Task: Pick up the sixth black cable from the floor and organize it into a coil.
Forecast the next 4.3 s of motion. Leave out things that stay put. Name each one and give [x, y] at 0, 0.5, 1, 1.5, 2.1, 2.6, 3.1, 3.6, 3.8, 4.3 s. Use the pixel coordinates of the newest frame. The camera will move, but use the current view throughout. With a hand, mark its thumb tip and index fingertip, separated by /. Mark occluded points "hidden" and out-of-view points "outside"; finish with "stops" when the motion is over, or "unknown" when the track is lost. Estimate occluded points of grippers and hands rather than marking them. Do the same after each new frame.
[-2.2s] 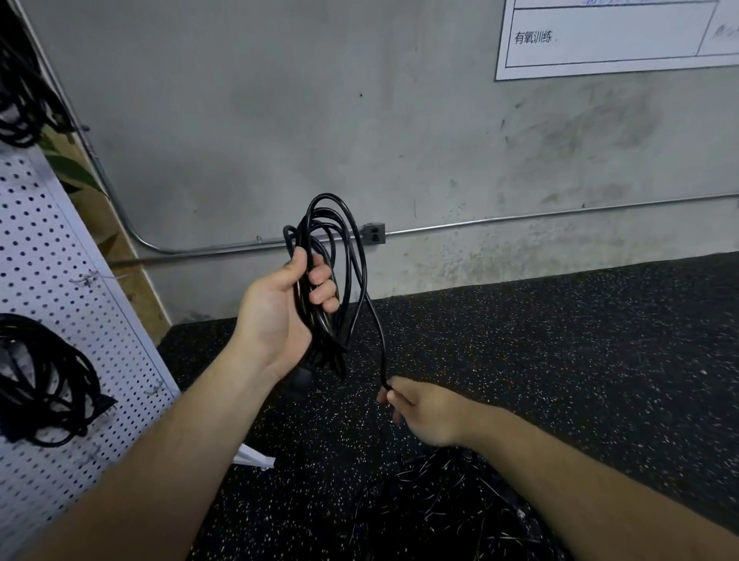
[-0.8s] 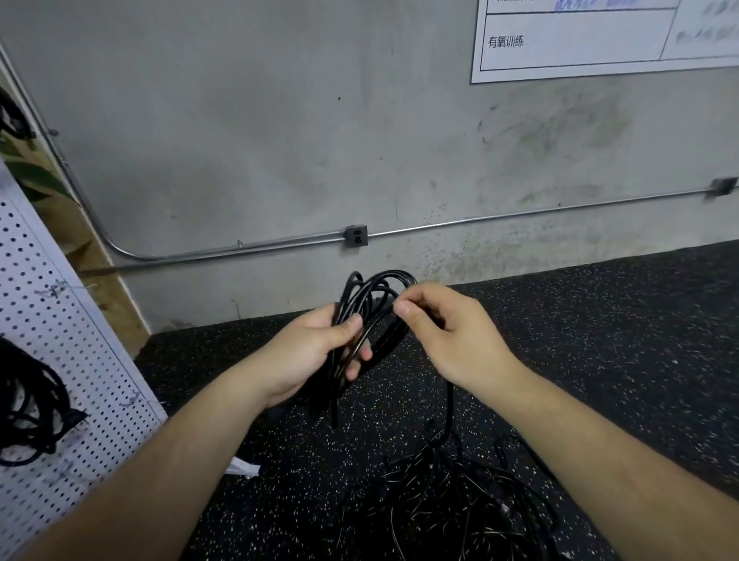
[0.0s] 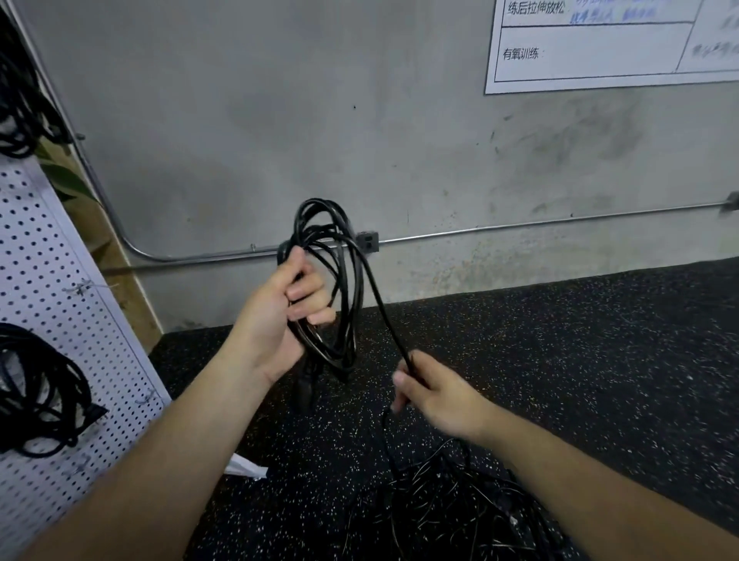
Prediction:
black power cable: [326, 289] [296, 288] [366, 325] [362, 316] [369, 336] [315, 296] [349, 315] [336, 314] [346, 331] [347, 338]
left hand: [304, 250]/[307, 272] [297, 258]/[297, 275] [371, 305]/[371, 322] [337, 264]/[358, 311] [372, 304]/[383, 318] [308, 262]/[319, 269] [375, 319]/[380, 316] [339, 277]/[339, 286] [351, 292]/[362, 302] [353, 281]/[366, 310]
right hand: [395, 374]/[396, 383] [384, 381]/[389, 384] [386, 326]/[417, 321] [440, 289]/[424, 306] [423, 279]/[417, 286] [390, 409]/[395, 415] [361, 355]/[372, 354] [436, 331]/[436, 352] [440, 315]/[431, 328] [406, 336]/[405, 322]

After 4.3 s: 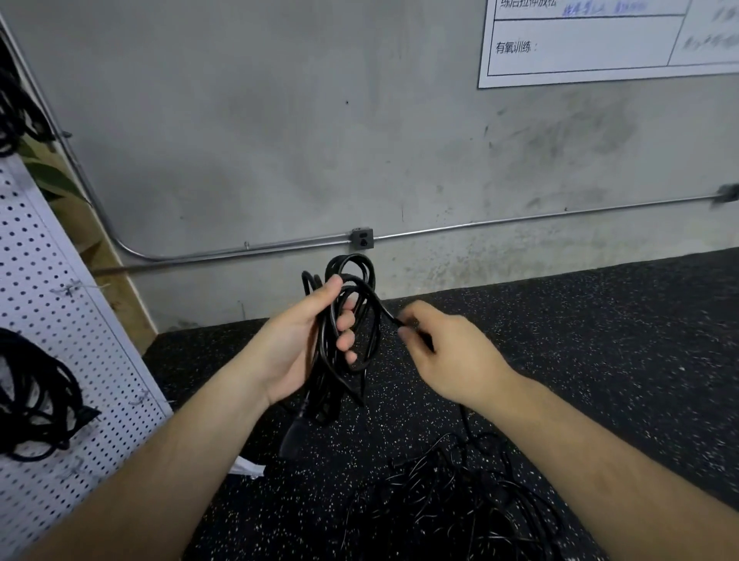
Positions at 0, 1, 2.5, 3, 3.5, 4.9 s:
black power cable: [341, 335] [382, 350] [394, 405] [342, 331] [327, 303] [355, 319]
left hand: [345, 278]/[359, 306] [347, 329]/[354, 330] [393, 373]/[400, 381] [319, 287]/[318, 297] [305, 271]/[309, 281] [337, 281]/[337, 294]
right hand: [400, 332]/[399, 318] [386, 342]/[403, 348] [382, 353]/[370, 335] [445, 302]/[434, 310] [390, 343]/[365, 298] [406, 331]/[407, 336]

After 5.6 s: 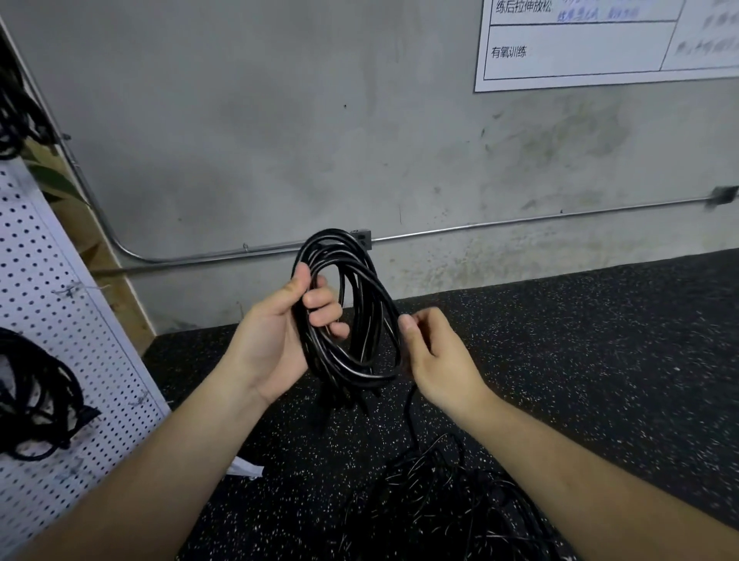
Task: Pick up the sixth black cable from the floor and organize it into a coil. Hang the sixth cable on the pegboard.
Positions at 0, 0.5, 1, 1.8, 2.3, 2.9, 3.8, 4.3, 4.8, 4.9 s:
black power cable: [346, 318] [314, 303] [366, 333] [376, 338] [372, 355] [372, 361] [318, 352] [281, 418] [199, 421] [187, 408]
left hand: [310, 266]/[322, 283] [295, 261]/[304, 276] [378, 315]/[380, 317] [351, 282]/[354, 302] [359, 282]/[362, 316] [368, 291]/[358, 312] [303, 308]/[294, 267] [256, 354]/[267, 320] [185, 352]/[191, 336] [180, 348]/[174, 318]
right hand: [401, 317]/[403, 329] [398, 428]/[396, 435] [353, 362]/[385, 346] [400, 322]/[411, 288] [373, 321]/[367, 317] [391, 271]/[382, 324] [322, 300]/[334, 273] [263, 355]/[263, 344] [196, 350]/[186, 333] [188, 339]/[177, 324]

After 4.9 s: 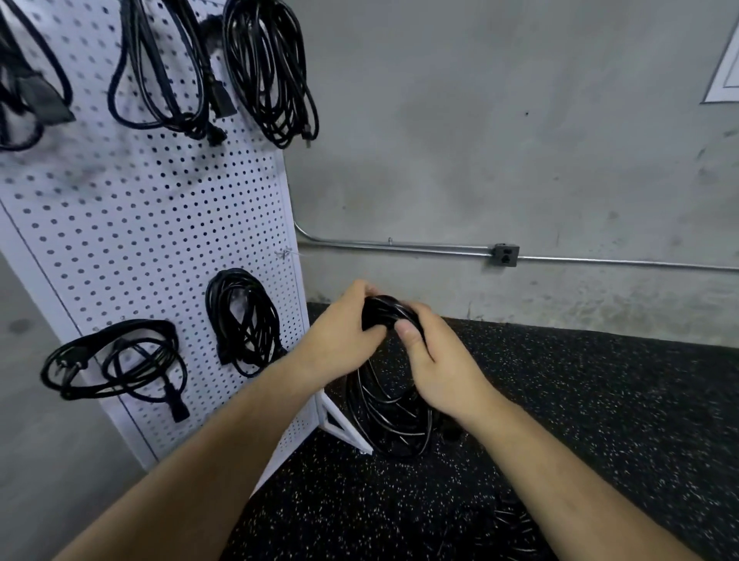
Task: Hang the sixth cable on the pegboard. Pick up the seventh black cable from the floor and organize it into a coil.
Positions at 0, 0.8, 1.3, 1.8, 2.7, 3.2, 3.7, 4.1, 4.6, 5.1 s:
black power cable: [390, 379] [327, 266] [308, 276] [304, 284] stops
black power cable: hidden hidden hidden hidden hidden outside outside [522, 518] [570, 390] [557, 343]
left hand: [383, 325]/[385, 298] [303, 257]/[287, 234] [296, 295]/[275, 261] [338, 329]/[334, 297] outside outside/[494, 548] outside/[506, 534] [506, 507]/[514, 517] [559, 423]/[546, 387] [570, 343]/[576, 342]
right hand: [399, 320]/[387, 304] [328, 234]/[318, 220] [321, 266]/[317, 243] [361, 316]/[358, 296] outside outside outside [541, 530]/[536, 518] [573, 343]/[569, 353] [543, 435]/[537, 432]

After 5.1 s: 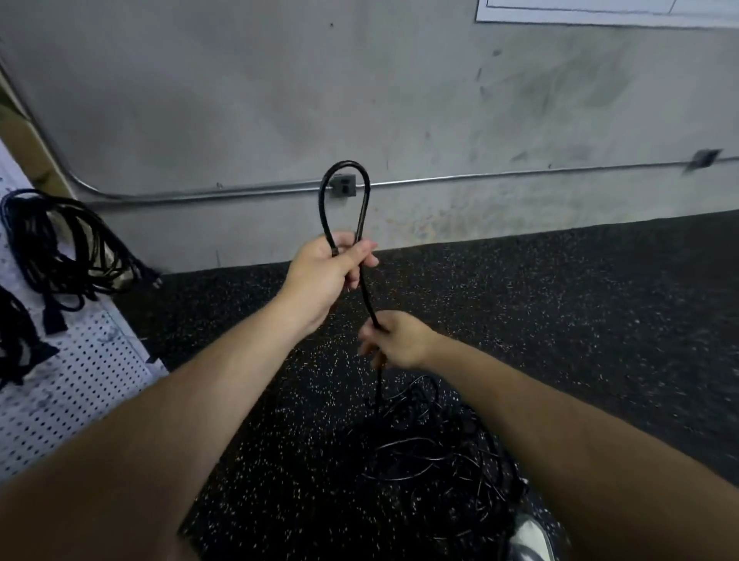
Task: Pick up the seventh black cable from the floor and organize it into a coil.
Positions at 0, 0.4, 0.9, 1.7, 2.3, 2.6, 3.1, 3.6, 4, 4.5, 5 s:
black power cable: [360, 249] [372, 257] [353, 262] [323, 243] [365, 278] [347, 263] [358, 286] [363, 274] [365, 281] [367, 287] [354, 285]
left hand: [364, 245]/[369, 242] [396, 316]/[404, 312] [363, 261]/[377, 270] [339, 239]/[353, 241] [360, 285]/[364, 292] [348, 256]/[358, 250] [357, 276]/[364, 278] [362, 313]/[372, 305] [368, 276]/[374, 279] [368, 298]/[376, 297] [365, 307]/[375, 294]
right hand: [366, 336]/[362, 336] [398, 184]/[386, 194] [381, 353]/[369, 349] [346, 347]/[340, 345] [384, 260]/[378, 255] [358, 329]/[354, 340] [378, 255]/[377, 253] [374, 231]/[366, 238] [367, 348]/[360, 339] [380, 216]/[376, 225] [385, 226]/[379, 233]

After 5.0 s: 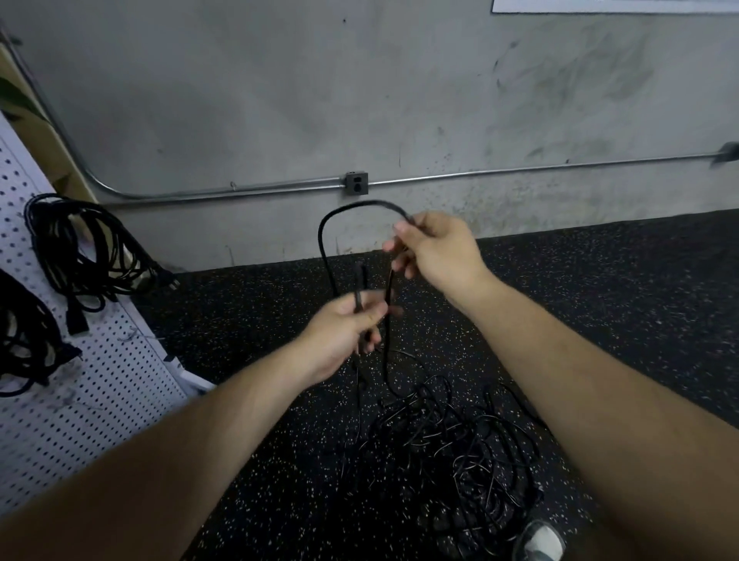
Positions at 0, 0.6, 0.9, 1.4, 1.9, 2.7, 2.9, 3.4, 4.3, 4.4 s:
black power cable: [369, 289] [347, 288] [374, 301] [379, 295] [370, 300] [354, 303] [371, 287] [354, 309] [341, 310] [342, 313]
left hand: [381, 310]/[390, 298] [351, 268]/[358, 257] [383, 305]/[393, 304] [390, 316]/[400, 300] [360, 253]/[371, 250] [357, 255]/[371, 251] [382, 318]/[393, 314] [354, 263]/[366, 256] [339, 255]/[355, 254] [339, 255]/[356, 252]
right hand: [400, 229]/[394, 236] [384, 284]/[377, 293] [400, 234]/[395, 231] [392, 240]/[381, 248] [371, 341]/[367, 347] [381, 298]/[374, 307] [395, 210]/[384, 221] [384, 278]/[376, 291] [356, 354]/[337, 333] [346, 367]/[336, 361]

